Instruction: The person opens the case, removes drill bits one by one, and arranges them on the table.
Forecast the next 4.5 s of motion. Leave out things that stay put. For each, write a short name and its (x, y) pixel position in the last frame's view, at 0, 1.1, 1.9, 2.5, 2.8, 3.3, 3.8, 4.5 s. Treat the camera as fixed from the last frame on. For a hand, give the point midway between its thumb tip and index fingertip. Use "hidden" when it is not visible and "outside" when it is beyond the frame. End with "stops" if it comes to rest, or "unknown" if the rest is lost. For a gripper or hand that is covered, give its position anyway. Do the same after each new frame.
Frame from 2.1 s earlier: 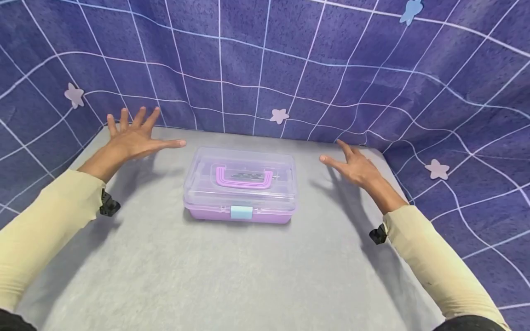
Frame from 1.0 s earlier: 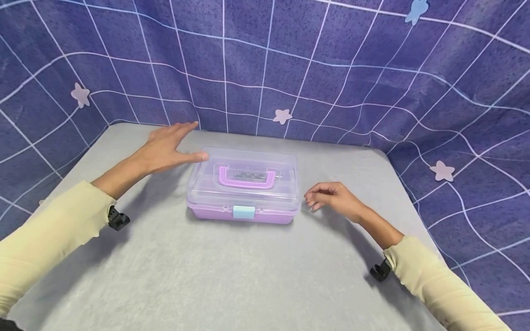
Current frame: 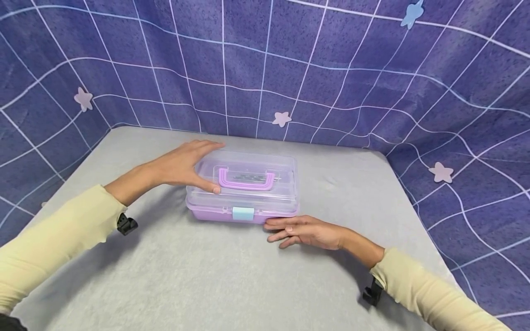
right hand: (270, 227) (242, 220) (240, 216) (239, 218) (238, 220) (248, 225) (273, 226) (295, 190)

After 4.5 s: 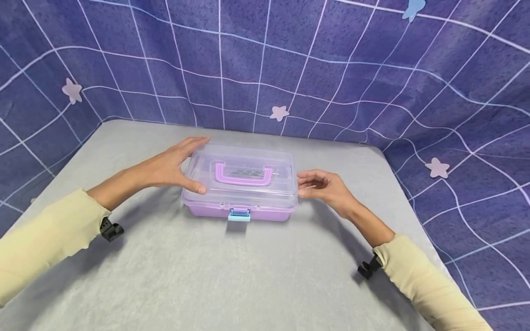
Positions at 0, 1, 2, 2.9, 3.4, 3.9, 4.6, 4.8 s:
purple plastic case with clear lid: (240, 183) (240, 183) (240, 183) (241, 180) (242, 179) (242, 178) (243, 171) (243, 169)
left hand: (202, 163) (203, 165) (191, 168) (193, 156) (197, 144) (196, 132) (198, 108) (203, 111)
right hand: (293, 186) (290, 180) (290, 179) (292, 170) (290, 161) (291, 151) (293, 138) (293, 137)

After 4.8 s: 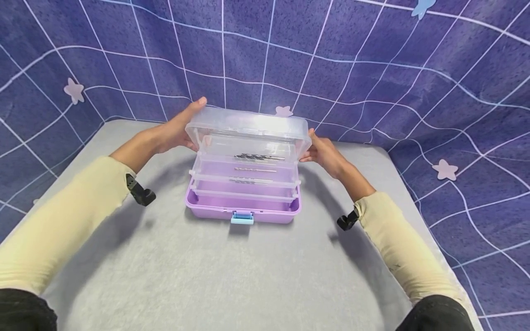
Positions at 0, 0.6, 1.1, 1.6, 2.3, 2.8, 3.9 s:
left hand: (205, 112) (205, 107) (193, 120) (192, 130) (195, 125) (198, 130) (199, 144)
right hand: (297, 138) (295, 132) (296, 136) (300, 146) (296, 137) (292, 136) (287, 148)

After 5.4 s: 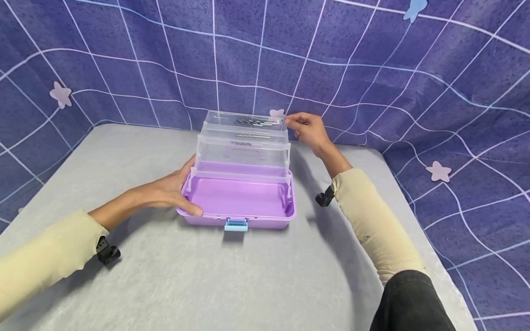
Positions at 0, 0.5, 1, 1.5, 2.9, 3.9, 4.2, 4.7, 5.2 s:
metal twist drill bit: hidden hidden hidden hidden (266, 118) (283, 121) (295, 123) (308, 126) (320, 144)
right hand: (280, 121) (272, 121) (269, 125) (269, 124) (275, 118) (296, 120) (306, 123) (323, 127) (327, 143)

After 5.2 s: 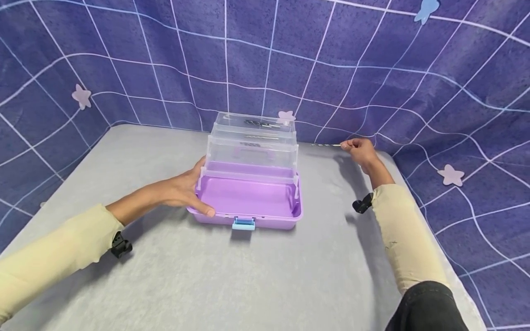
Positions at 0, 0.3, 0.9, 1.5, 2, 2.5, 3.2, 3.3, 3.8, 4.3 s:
right hand: (336, 144) (336, 149) (336, 153) (335, 156) (333, 151) (318, 136) (292, 121) (288, 121) (275, 124) (274, 125)

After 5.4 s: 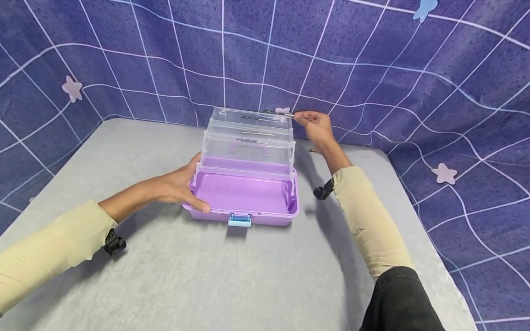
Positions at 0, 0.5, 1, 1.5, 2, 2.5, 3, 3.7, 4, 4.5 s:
metal twist drill bit: (280, 113) (293, 115) (306, 118) (318, 126) (326, 145) (327, 155) stops
right hand: (289, 116) (302, 117) (315, 120) (326, 129) (332, 146) (335, 156) (333, 158) (332, 157) (331, 157) (331, 151)

